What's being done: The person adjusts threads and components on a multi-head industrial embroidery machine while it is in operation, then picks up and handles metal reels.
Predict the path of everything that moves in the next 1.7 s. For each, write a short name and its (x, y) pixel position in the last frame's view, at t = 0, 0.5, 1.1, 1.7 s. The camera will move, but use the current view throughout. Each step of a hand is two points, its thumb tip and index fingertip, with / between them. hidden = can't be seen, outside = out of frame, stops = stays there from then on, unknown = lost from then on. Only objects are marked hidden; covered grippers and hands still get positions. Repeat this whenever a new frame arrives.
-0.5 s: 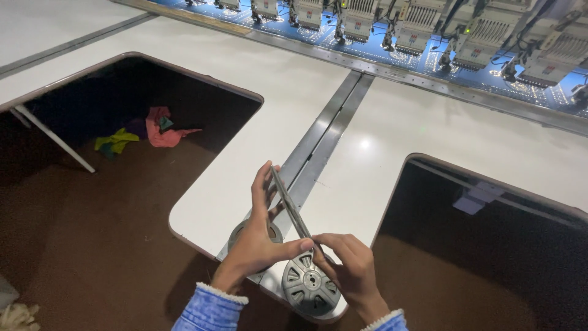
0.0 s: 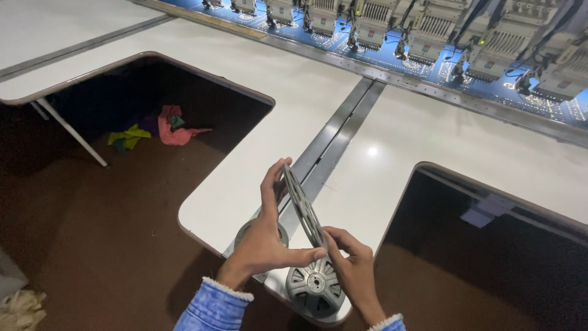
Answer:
dark grey spoked reel: (303, 208) (305, 208) (291, 207) (296, 216)
left hand: (324, 253)/(283, 159) (310, 248)/(279, 174) (270, 212)/(269, 202) (273, 222)/(272, 205)
right hand: (325, 238)/(319, 233) (332, 235)/(328, 221) (323, 242)/(324, 234) (331, 235)/(334, 219)

